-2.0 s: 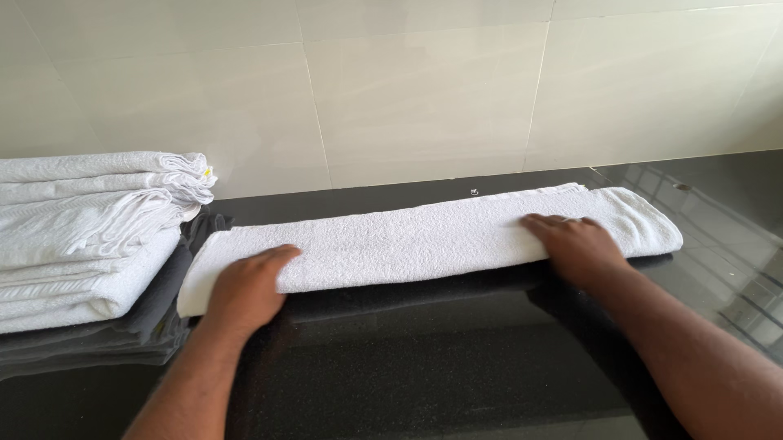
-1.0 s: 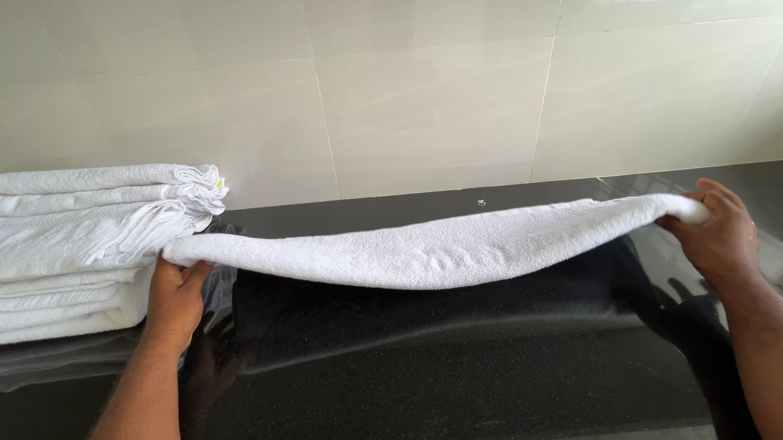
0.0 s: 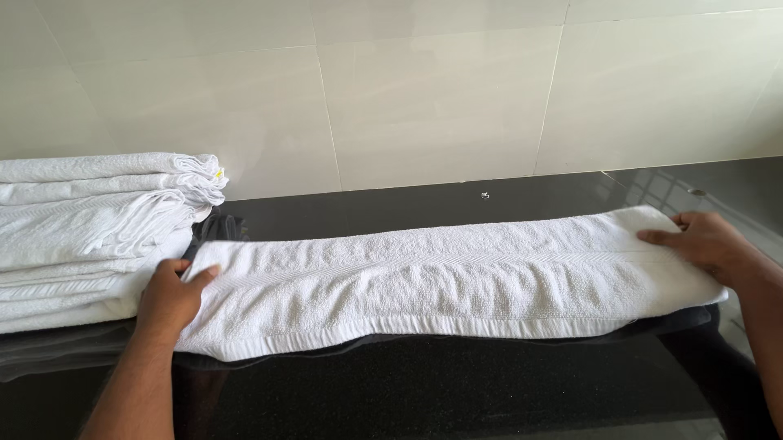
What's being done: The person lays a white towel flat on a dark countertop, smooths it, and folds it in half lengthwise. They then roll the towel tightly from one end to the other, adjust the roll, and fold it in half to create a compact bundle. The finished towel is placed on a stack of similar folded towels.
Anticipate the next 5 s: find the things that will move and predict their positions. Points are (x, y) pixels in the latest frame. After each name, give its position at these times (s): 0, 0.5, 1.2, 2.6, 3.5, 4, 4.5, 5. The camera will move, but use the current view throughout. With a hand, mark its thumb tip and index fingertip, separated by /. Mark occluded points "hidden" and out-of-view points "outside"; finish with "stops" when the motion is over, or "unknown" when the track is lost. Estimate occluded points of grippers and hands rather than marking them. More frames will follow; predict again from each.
white towel: (440, 279) (441, 277) (432, 275) (434, 257) stops
left hand: (220, 269)/(184, 269) (243, 263)/(208, 241) (342, 324)/(340, 272) (360, 307)/(363, 262) stops
right hand: (642, 237)/(672, 235) (634, 219)/(652, 200) (514, 301)/(491, 252) (499, 287)/(473, 245) (583, 273)/(561, 231) (592, 259)/(581, 227) (625, 272)/(598, 232) (628, 266)/(613, 240)

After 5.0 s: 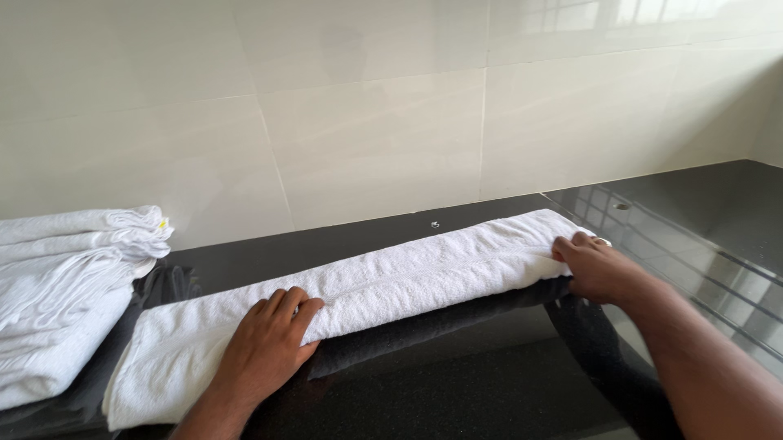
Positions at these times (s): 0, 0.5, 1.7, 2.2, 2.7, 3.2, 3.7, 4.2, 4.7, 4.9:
white towel: (389, 284) (380, 290) (400, 285) (406, 284) (397, 286) (397, 284) (393, 283) (388, 285) stops
left hand: (315, 349)/(317, 302) (307, 358)/(307, 312) (191, 390)/(193, 337) (188, 386)/(198, 332) (224, 371)/(232, 316) (206, 345)/(216, 316) (177, 389)/(207, 328) (175, 358)/(177, 328) (163, 393)/(201, 327) (216, 371)/(240, 305)
right hand: (574, 280)/(558, 256) (473, 307)/(445, 269) (493, 304)/(467, 268) (499, 304)/(474, 270) (542, 291)/(526, 252) (564, 269)/(552, 245) (566, 285)/(553, 234) (562, 275)/(554, 245) (572, 289)/(562, 248) (519, 289)/(503, 242)

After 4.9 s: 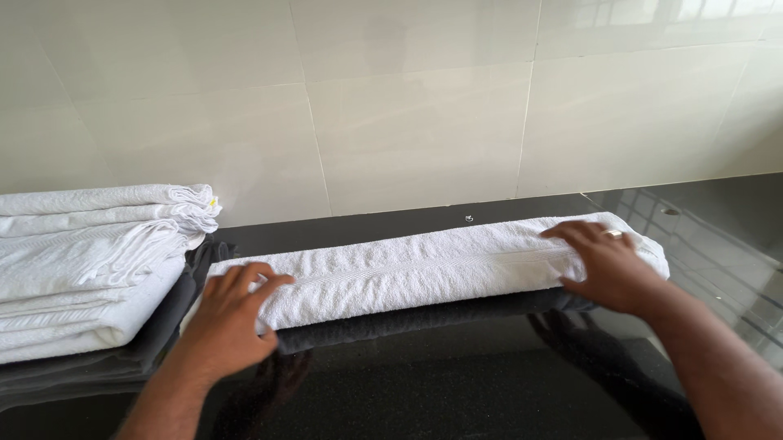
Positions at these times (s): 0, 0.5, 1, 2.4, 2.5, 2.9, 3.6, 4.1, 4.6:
white towel: (426, 269) (433, 274) (435, 269) (431, 267) (432, 267) (431, 267) (429, 272) (431, 281) (437, 290)
left hand: (266, 334)/(290, 276) (287, 335)/(300, 298) (290, 330)/(308, 280) (283, 329)/(302, 282) (283, 330)/(301, 284) (283, 329)/(302, 284) (340, 307)/(324, 245) (339, 329)/(365, 298) (410, 275)/(397, 250)
right hand: (560, 283)/(545, 235) (555, 293)/(531, 262) (659, 275)/(662, 244) (630, 233)/(686, 230) (629, 237)/(682, 230) (629, 249)/(656, 236) (517, 276)/(518, 231) (502, 315)/(477, 280) (423, 268)/(424, 247)

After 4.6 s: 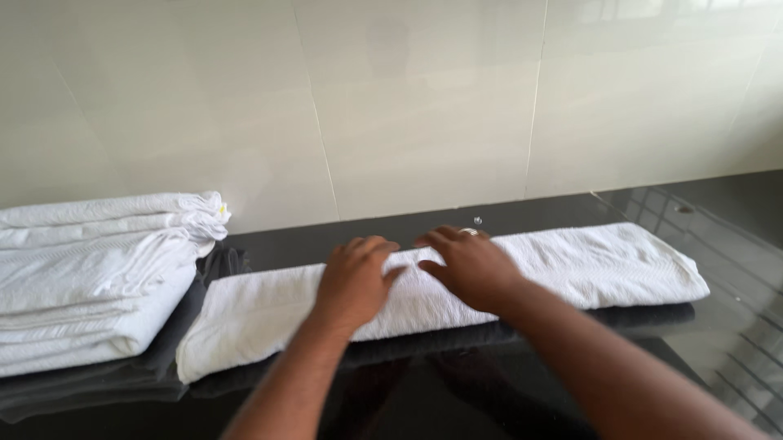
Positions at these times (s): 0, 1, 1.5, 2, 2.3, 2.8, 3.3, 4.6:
white towel: (434, 290) (437, 291) (434, 286) (436, 284) (438, 282) (435, 280) (441, 296) (441, 317)
left hand: (407, 276)/(393, 250) (272, 313)/(235, 291) (327, 352)/(318, 286) (291, 347)/(304, 296) (248, 351)/(255, 298) (216, 343)/(203, 316) (195, 323)/(191, 300) (214, 319)/(185, 310)
right hand: (419, 268)/(420, 247) (547, 263)/(554, 232) (526, 271)/(529, 229) (521, 311)/(484, 262) (594, 297)/(564, 247) (639, 272)/(643, 241) (671, 230)/(691, 208) (627, 238)/(652, 232)

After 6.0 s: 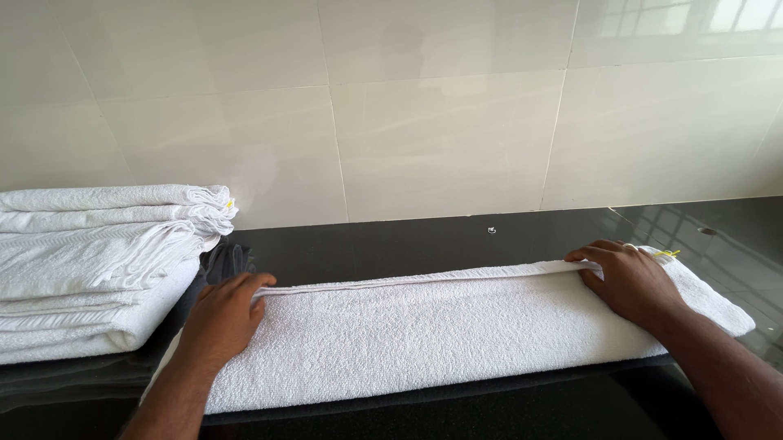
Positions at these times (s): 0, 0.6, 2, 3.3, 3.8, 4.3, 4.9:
white towel: (453, 329) (454, 329) (450, 329) (461, 283) (497, 289) (508, 287) (457, 291)
left hand: (262, 304)/(270, 283) (244, 316)/(256, 301) (230, 306)/(187, 315) (493, 153)/(484, 145) (394, 356)/(379, 259) (409, 313)/(374, 262) (358, 308)/(331, 258)
right hand: (579, 277)/(571, 261) (600, 273)/(593, 264) (473, 229)/(463, 208) (396, 266)/(392, 259) (397, 290)/(397, 270) (394, 284)/(395, 256) (522, 296)/(515, 290)

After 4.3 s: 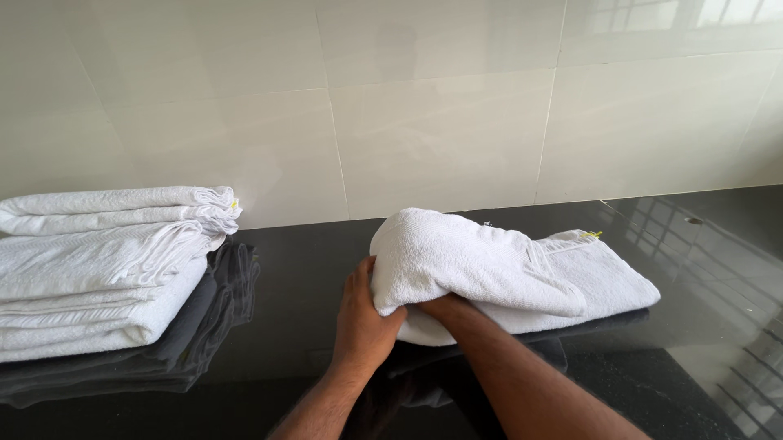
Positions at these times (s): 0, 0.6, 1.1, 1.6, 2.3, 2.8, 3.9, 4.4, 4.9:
white towel: (502, 279) (451, 284) (443, 286) (437, 285) (442, 289) (450, 273) (455, 272) (451, 272) (446, 270)
left hand: (405, 305)/(371, 257) (356, 301)/(329, 254) (364, 307)/(328, 274) (335, 297)/(310, 264) (339, 298)/(315, 258) (365, 307)/(329, 264) (361, 305)/(350, 253) (370, 304)/(347, 251) (352, 308)/(353, 249)
right hand: (391, 279)/(392, 252) (514, 287)/(508, 282) (513, 255)/(523, 249) (520, 284)/(529, 254) (528, 285)/(553, 247) (542, 253)/(560, 244) (535, 266)/(548, 246) (530, 264)/(555, 251) (533, 260)/(553, 258)

